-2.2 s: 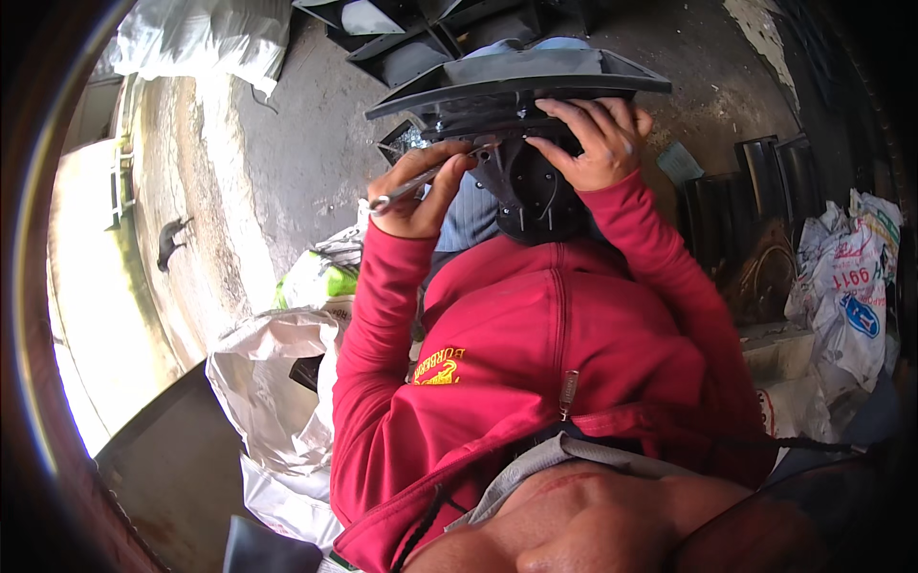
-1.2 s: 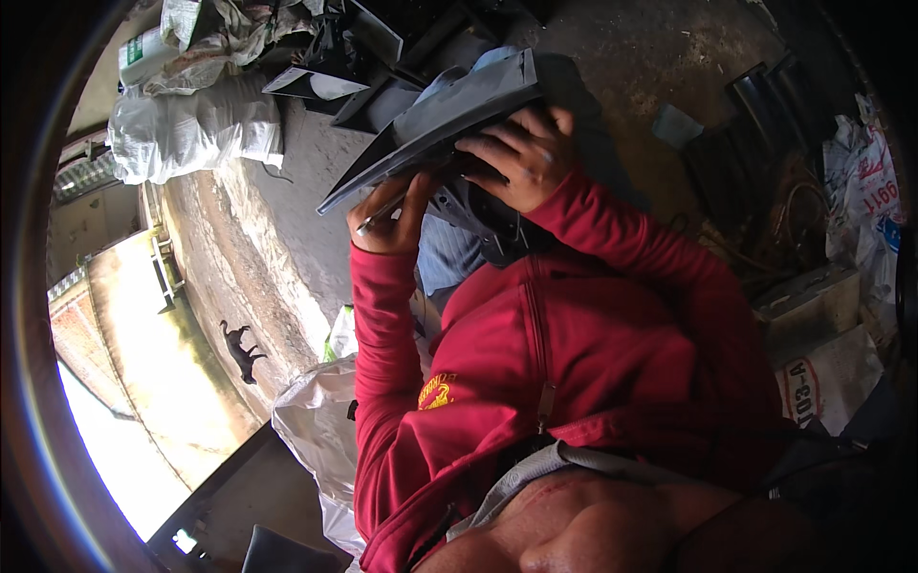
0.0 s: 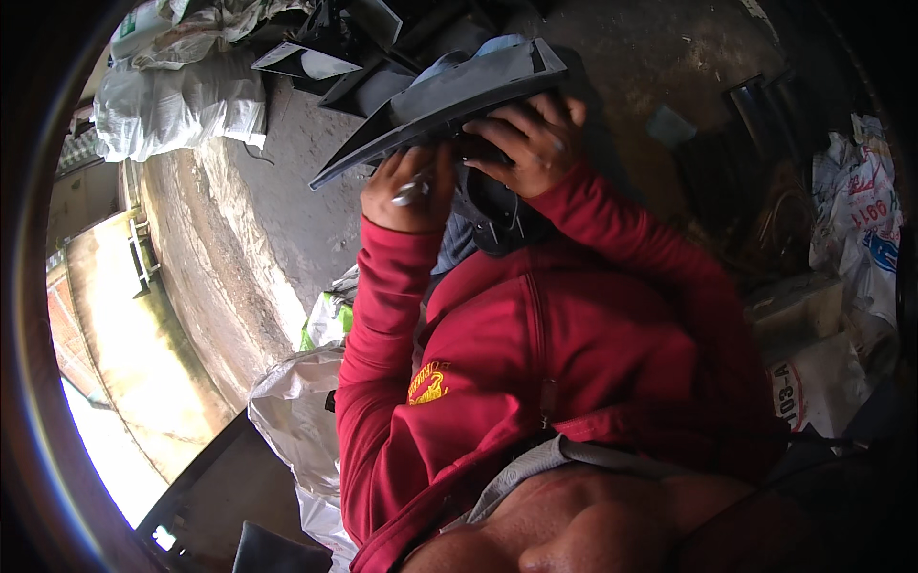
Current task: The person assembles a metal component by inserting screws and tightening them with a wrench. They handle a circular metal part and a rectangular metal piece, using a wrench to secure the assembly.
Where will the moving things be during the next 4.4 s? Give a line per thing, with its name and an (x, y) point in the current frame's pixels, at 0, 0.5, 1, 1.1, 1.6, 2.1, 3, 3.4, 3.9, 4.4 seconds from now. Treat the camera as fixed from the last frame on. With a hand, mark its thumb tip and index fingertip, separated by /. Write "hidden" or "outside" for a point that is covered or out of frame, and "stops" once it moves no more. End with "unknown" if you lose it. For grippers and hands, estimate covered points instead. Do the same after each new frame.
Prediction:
silver combination wrench: (413, 183) (433, 194) (378, 203) (410, 195) (487, 178) (439, 198) (432, 182) (400, 161) (423, 170) (387, 181)
dark metal hopper assembly with round base: (448, 125) (444, 121) (454, 126) (451, 126) (455, 117) (450, 121) (453, 114) (450, 102) stops
left hand: (444, 156)/(436, 144) (449, 167)/(444, 151) (407, 174)/(412, 169) (434, 166)/(429, 158) (467, 164)/(465, 149) (453, 169)/(448, 153) (453, 149)/(450, 139) (442, 136)/(440, 118) (440, 140)/(442, 126) (419, 146)/(416, 139)
right hand: (478, 163)/(470, 130) (475, 163)/(470, 128) (479, 160)/(478, 128) (478, 160)/(475, 128) (485, 157)/(476, 122) (483, 160)/(476, 125) (480, 146)/(474, 117) (474, 145)/(464, 102) (473, 142)/(457, 100) (475, 142)/(463, 106)

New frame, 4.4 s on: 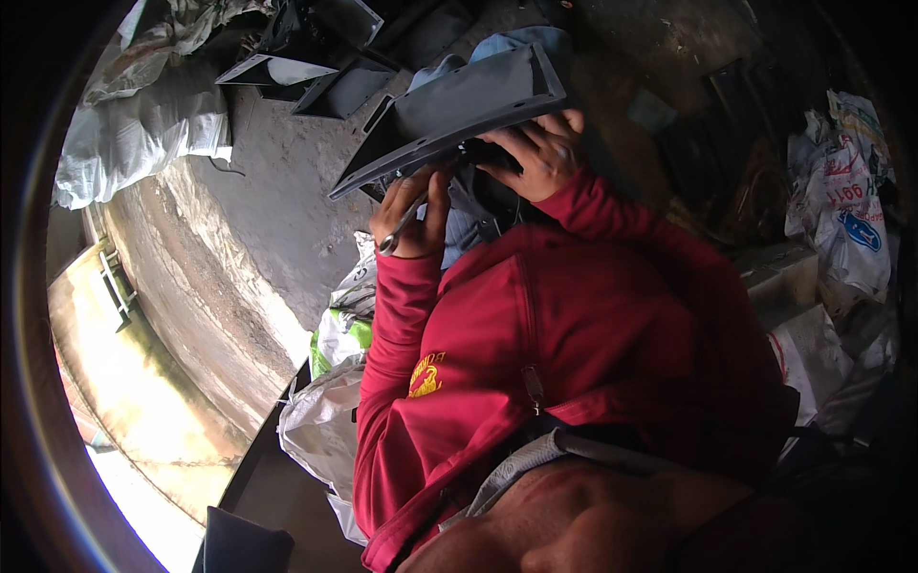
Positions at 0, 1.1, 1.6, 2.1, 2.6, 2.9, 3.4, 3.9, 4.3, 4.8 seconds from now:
silver combination wrench: (409, 216) (499, 182) (444, 204) (378, 207) (516, 170) (385, 219) (500, 175) (403, 224) (414, 211) (493, 189)
left hand: (438, 177)/(434, 169) (472, 175)/(473, 159) (463, 173)/(460, 159) (417, 177)/(426, 169) (479, 166)/(480, 153) (421, 182)/(427, 172) (480, 162)/(475, 156) (424, 184)/(423, 167) (450, 173)/(440, 159) (479, 171)/(476, 152)

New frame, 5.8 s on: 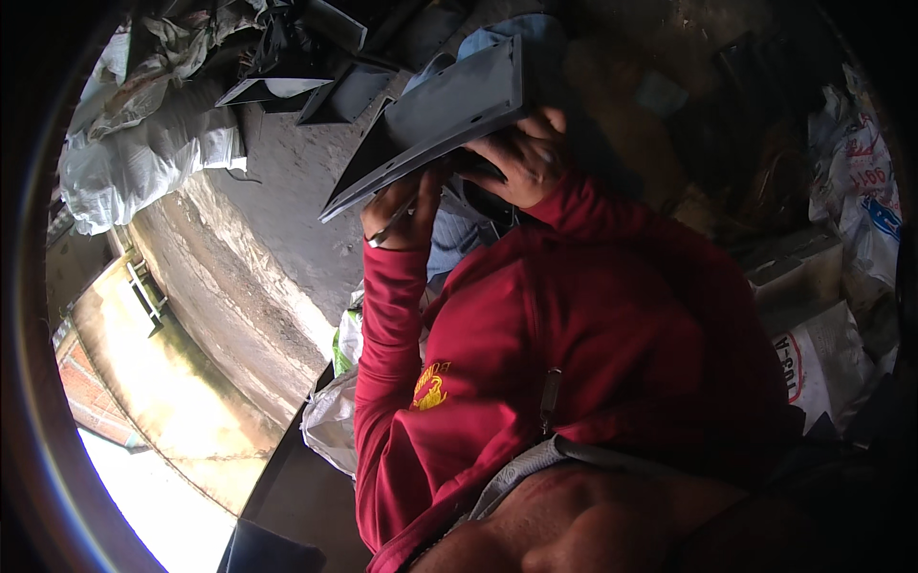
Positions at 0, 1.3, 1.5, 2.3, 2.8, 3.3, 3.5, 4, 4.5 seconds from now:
silver combination wrench: (399, 215) (370, 225) (424, 217) (415, 218) (386, 214) (463, 209) (447, 198) (449, 217) (388, 214)
left hand: (432, 177)/(431, 163) (405, 183)/(417, 169) (447, 180)/(440, 166) (439, 181)/(430, 166) (414, 176)/(426, 167) (465, 175)/(461, 159) (457, 168)/(454, 158) (458, 179)/(452, 162) (413, 182)/(424, 166)

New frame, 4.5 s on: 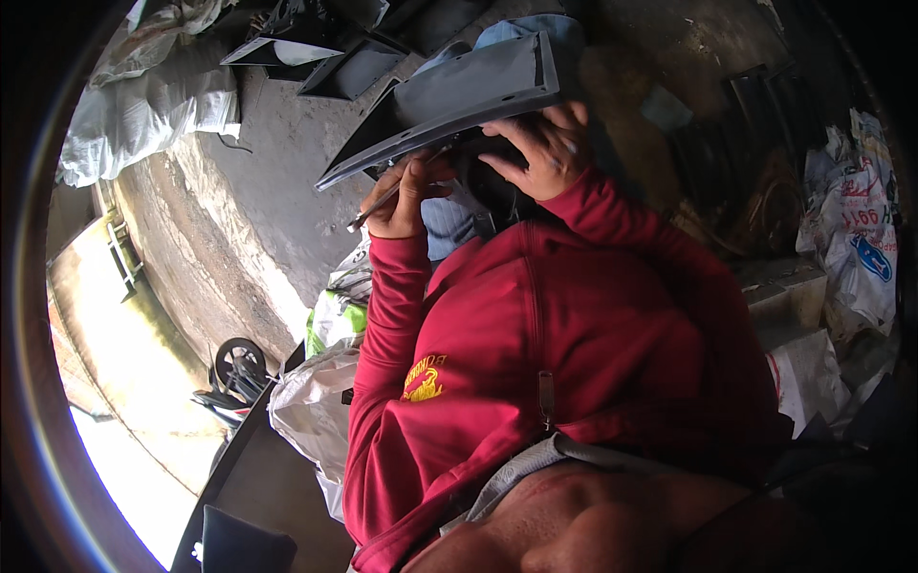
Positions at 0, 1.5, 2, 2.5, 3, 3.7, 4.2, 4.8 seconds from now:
silver combination wrench: (386, 199) (387, 188) (498, 169) (407, 199) (392, 191) (449, 206) (395, 192) (493, 183)
left hand: (416, 167)/(429, 153) (412, 158)/(431, 150) (472, 164)/(468, 149) (443, 166)/(440, 153) (438, 156)/(445, 148) (467, 173)/(466, 151) (433, 159)/(442, 154) (478, 163)/(477, 150)

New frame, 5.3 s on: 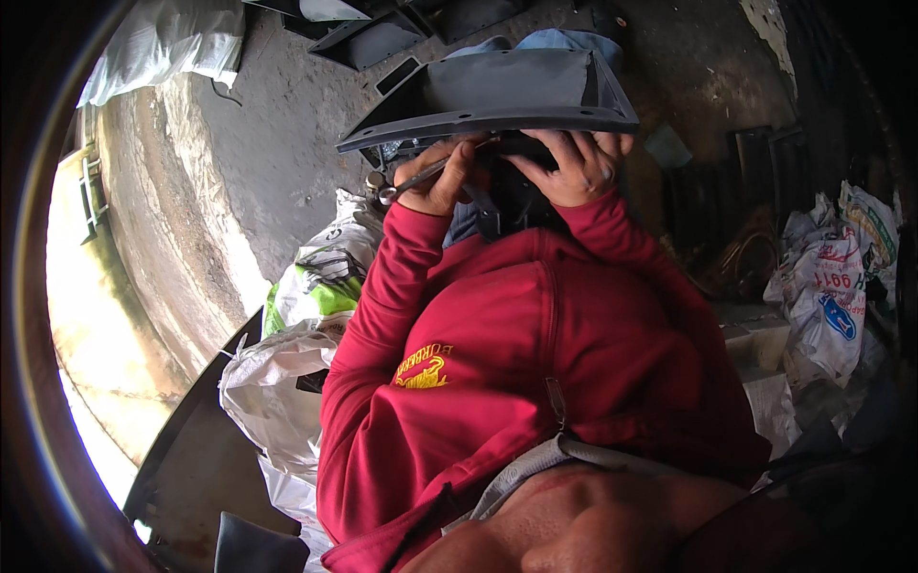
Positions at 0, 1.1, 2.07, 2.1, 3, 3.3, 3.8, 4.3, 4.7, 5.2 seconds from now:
silver combination wrench: (425, 175) (432, 169) (485, 191) (478, 192) (536, 178) (483, 180) (418, 175) (556, 171) (440, 177) (477, 192)
left hand: (466, 150)/(477, 142) (472, 152)/(484, 141) (506, 165)/(499, 158) (503, 166)/(498, 158) (517, 157)/(513, 149) (497, 156)/(499, 145) (468, 158)/(471, 149) (526, 160)/(523, 150) (483, 157)/(489, 147) (502, 163)/(498, 151)
right hand: (514, 152)/(526, 123) (516, 153)/(537, 126) (522, 159)/(533, 137) (521, 160)/(533, 137) (525, 157)/(538, 121) (518, 158)/(534, 134) (516, 156)/(537, 132) (534, 148)/(548, 123) (519, 160)/(535, 142) (524, 158)/(539, 140)

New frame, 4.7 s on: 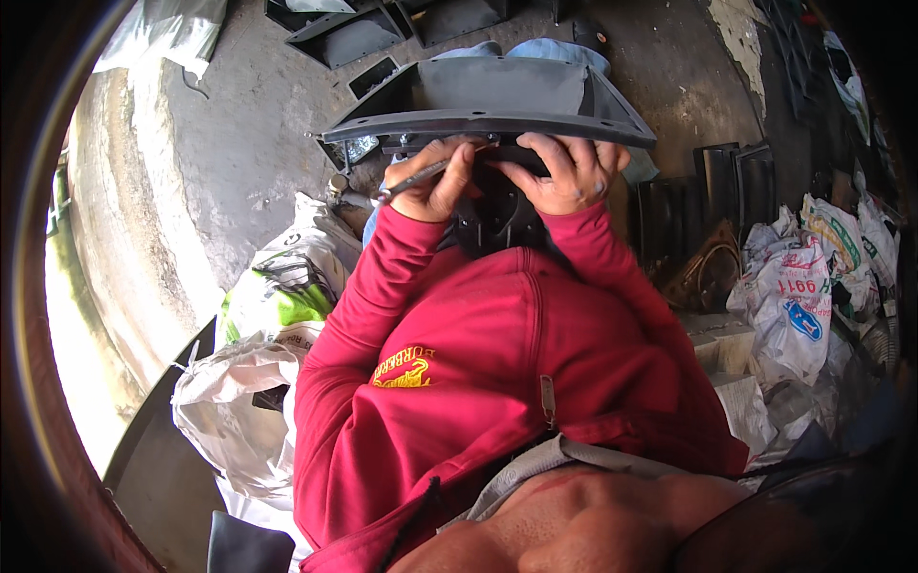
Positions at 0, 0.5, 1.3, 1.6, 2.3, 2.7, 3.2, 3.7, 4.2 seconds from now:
silver combination wrench: (423, 173) (466, 190) (410, 168) (396, 192) (446, 175) (412, 161) (428, 189) (429, 181) (516, 181)
dark metal hopper assembly with round base: (491, 123) (493, 115) (489, 119) (492, 120) (489, 113) (489, 115) (491, 118) (508, 118) (510, 107)
left hand: (471, 155)/(477, 145) (494, 161)/(491, 148) (459, 148)/(469, 140) (457, 156)/(458, 140) (477, 151)/(478, 144) (447, 146)/(456, 141) (463, 167)/(463, 157) (470, 163)/(475, 150) (524, 166)/(522, 157)
right hand: (504, 163)/(525, 143) (511, 159)/(532, 140) (497, 158)/(526, 139) (505, 158)/(533, 136) (498, 161)/(523, 140) (500, 157)/(527, 139) (500, 163)/(529, 139) (521, 177)/(571, 154) (541, 149)/(599, 62)

